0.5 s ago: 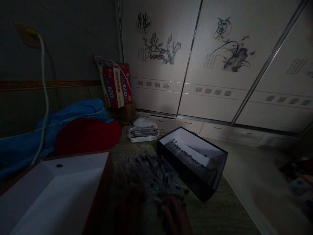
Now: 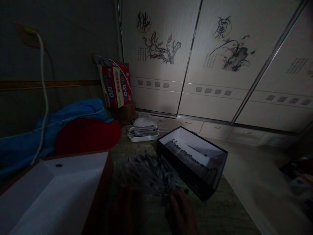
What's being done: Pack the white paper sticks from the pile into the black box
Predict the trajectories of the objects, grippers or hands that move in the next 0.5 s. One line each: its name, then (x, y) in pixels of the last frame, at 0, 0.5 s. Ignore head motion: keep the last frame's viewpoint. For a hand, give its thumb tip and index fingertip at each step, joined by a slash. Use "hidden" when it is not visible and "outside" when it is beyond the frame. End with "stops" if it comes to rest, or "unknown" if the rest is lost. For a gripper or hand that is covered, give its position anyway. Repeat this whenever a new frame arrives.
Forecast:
small bunch of wrapped paper sticks: (169, 196) (173, 187)
right hand: (173, 195)/(167, 203) (178, 181)/(175, 187)

